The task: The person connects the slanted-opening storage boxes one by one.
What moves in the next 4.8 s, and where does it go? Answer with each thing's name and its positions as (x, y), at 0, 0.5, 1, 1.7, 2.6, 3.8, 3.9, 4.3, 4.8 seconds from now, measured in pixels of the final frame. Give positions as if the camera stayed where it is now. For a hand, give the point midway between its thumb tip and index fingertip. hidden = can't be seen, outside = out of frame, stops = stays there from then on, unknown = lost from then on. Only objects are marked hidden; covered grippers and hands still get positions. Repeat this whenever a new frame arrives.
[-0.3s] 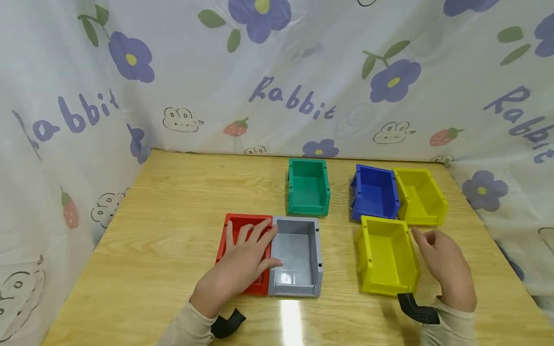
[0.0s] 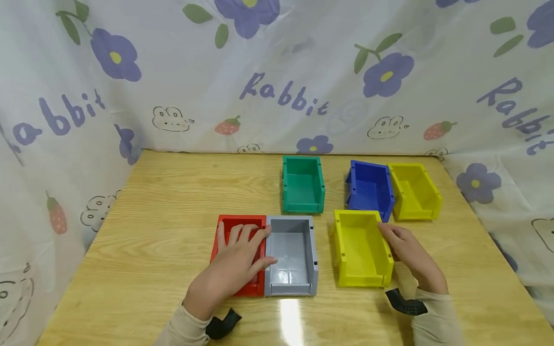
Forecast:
gray storage box: (291, 256) (291, 256) (291, 256) (277, 261) (250, 257) (250, 257) (250, 257) (243, 252) (242, 252)
yellow storage box: (362, 249) (348, 245) (347, 247) (330, 260) (301, 256) (301, 256) (301, 256) (294, 248) (293, 248)
blue storage box: (370, 189) (370, 189) (370, 189) (370, 189) (370, 189) (367, 228) (362, 232) (348, 234) (347, 234)
left hand: (266, 243) (265, 244) (267, 246) (304, 238) (280, 244) (277, 237) (276, 236) (270, 231) (269, 231)
right hand: (368, 229) (352, 218) (350, 224) (343, 241) (379, 204) (370, 220) (366, 222) (354, 230) (358, 231)

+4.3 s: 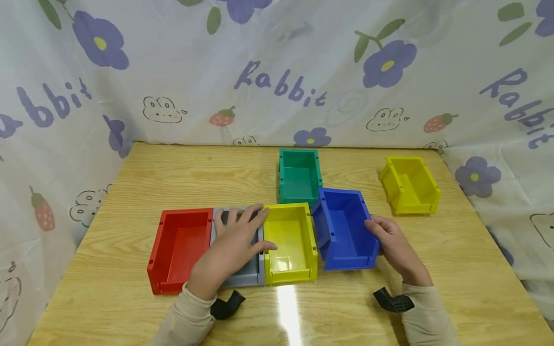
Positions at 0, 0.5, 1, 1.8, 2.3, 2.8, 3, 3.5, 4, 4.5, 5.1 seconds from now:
gray storage box: (238, 248) (236, 249) (237, 247) (194, 252) stops
yellow storage box: (290, 244) (289, 244) (287, 244) (264, 249) (248, 253) stops
blue storage box: (345, 230) (344, 230) (342, 231) (322, 242) (307, 250) stops
green storage box: (299, 177) (299, 177) (299, 177) (299, 177) (299, 177) (299, 177) (311, 179) (331, 191) (358, 200) (369, 241) (367, 238)
left hand: (265, 226) (265, 226) (265, 226) (294, 228) (283, 235) stops
right hand: (351, 225) (356, 226) (357, 227) (334, 235) (326, 227) (310, 187) (324, 186) (339, 195) (362, 191) (374, 222) (369, 216)

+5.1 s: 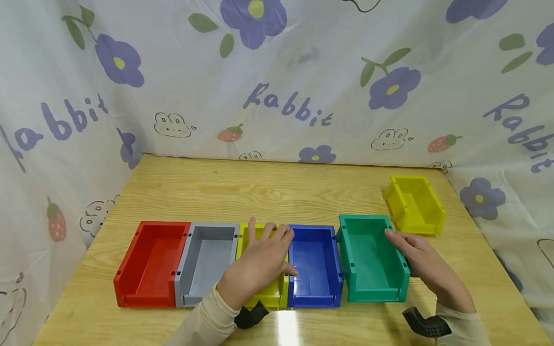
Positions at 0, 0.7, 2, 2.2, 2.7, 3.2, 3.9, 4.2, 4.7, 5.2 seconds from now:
blue storage box: (314, 266) (314, 266) (314, 266) (314, 266) (314, 266) (299, 274) (295, 276) (294, 275) (291, 274) (291, 257)
green storage box: (372, 259) (368, 270) (362, 275) (361, 275) (362, 279) (354, 281) (347, 286) (347, 286) (343, 285) (340, 259)
yellow storage box: (415, 205) (415, 205) (415, 205) (415, 205) (415, 205) (415, 205) (415, 205) (415, 205) (415, 205) (407, 220)
left hand: (288, 252) (338, 243) (326, 236) (323, 234) (336, 247) (331, 254) (324, 257) (324, 258) (320, 258) (320, 247)
right hand: (374, 234) (376, 246) (374, 249) (375, 248) (374, 252) (369, 257) (360, 263) (360, 261) (355, 261) unknown

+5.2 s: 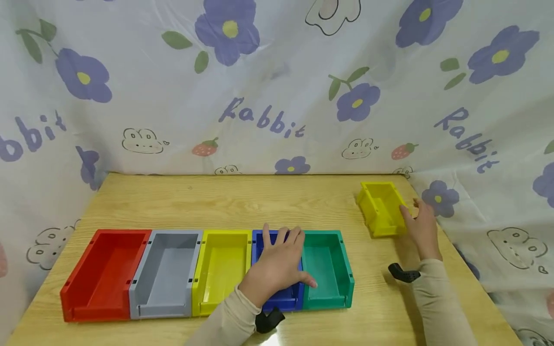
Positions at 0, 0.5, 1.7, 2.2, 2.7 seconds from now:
yellow storage box: (380, 224) (376, 236) (369, 245) (368, 251) (367, 254)
left hand: (303, 255) (302, 246) (298, 242) (351, 242) (342, 245)

